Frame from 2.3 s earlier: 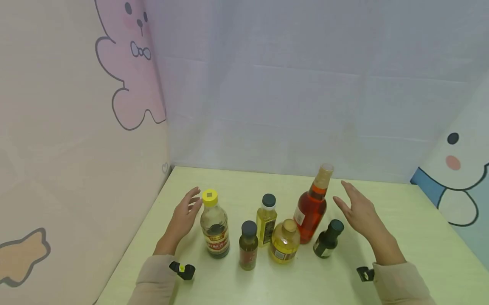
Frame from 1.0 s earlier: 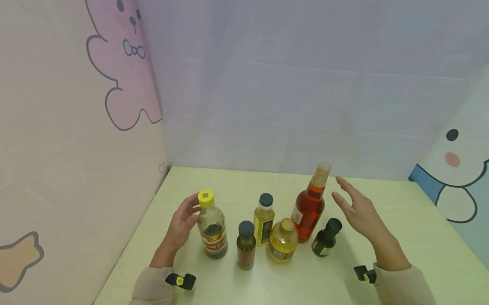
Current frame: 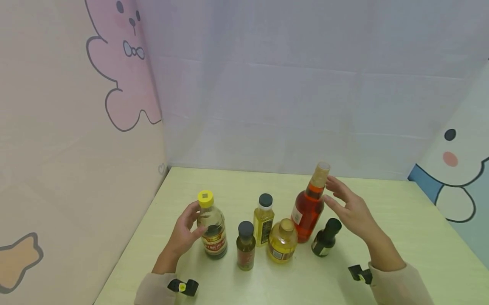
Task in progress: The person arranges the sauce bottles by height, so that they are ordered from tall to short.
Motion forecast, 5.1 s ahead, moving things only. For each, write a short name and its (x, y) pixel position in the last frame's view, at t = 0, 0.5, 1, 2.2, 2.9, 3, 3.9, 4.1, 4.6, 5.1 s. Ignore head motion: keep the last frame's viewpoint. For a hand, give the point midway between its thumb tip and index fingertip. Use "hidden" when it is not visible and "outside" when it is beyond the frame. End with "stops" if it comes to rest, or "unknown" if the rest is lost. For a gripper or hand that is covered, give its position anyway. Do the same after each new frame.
tall red bottle with gold cap: (309, 207) (309, 207) (309, 207) (308, 207) (308, 206) (308, 206) (298, 197) (296, 196) (292, 187) (284, 181)
right hand: (323, 186) (318, 189) (316, 190) (312, 190) (311, 187) (310, 186) (301, 177) (299, 176) (293, 167) (285, 161)

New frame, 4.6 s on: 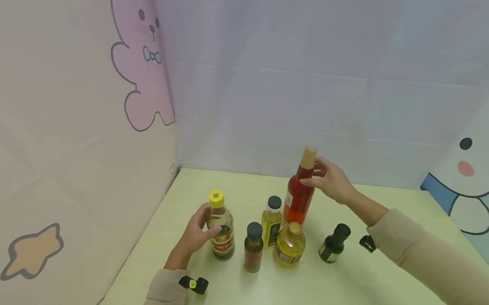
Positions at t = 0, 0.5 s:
right hand: (302, 171) (294, 164)

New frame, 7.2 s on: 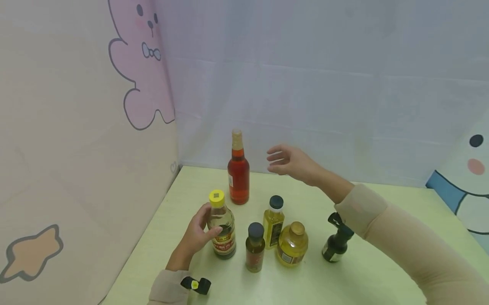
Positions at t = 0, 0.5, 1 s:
right hand: (266, 162) (271, 169) (277, 179)

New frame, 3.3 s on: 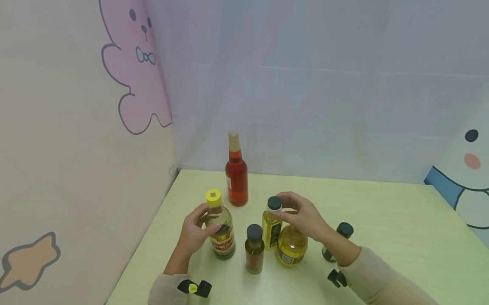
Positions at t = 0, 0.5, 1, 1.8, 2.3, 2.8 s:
yellow-capped sauce bottle: (219, 225) (229, 206) (240, 198) (254, 185) (259, 180) (262, 179)
left hand: (217, 215) (227, 194) (238, 185) (255, 171) (262, 166) (265, 164)

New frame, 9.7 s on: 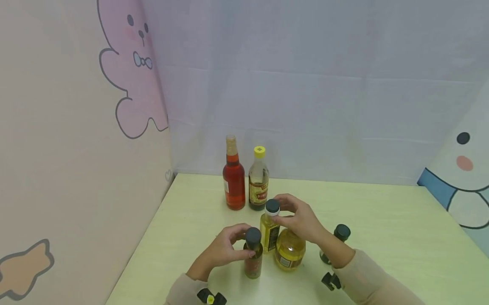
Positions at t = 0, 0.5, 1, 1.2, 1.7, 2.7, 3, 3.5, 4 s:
slim square oil bottle with dark cap: (270, 227) (270, 227) (274, 222) (277, 219) (284, 206) (287, 190) (286, 186) (287, 182) (284, 177)
right hand: (271, 209) (271, 208) (276, 204) (279, 200) (287, 186) (289, 169) (288, 166) (289, 161) (285, 157)

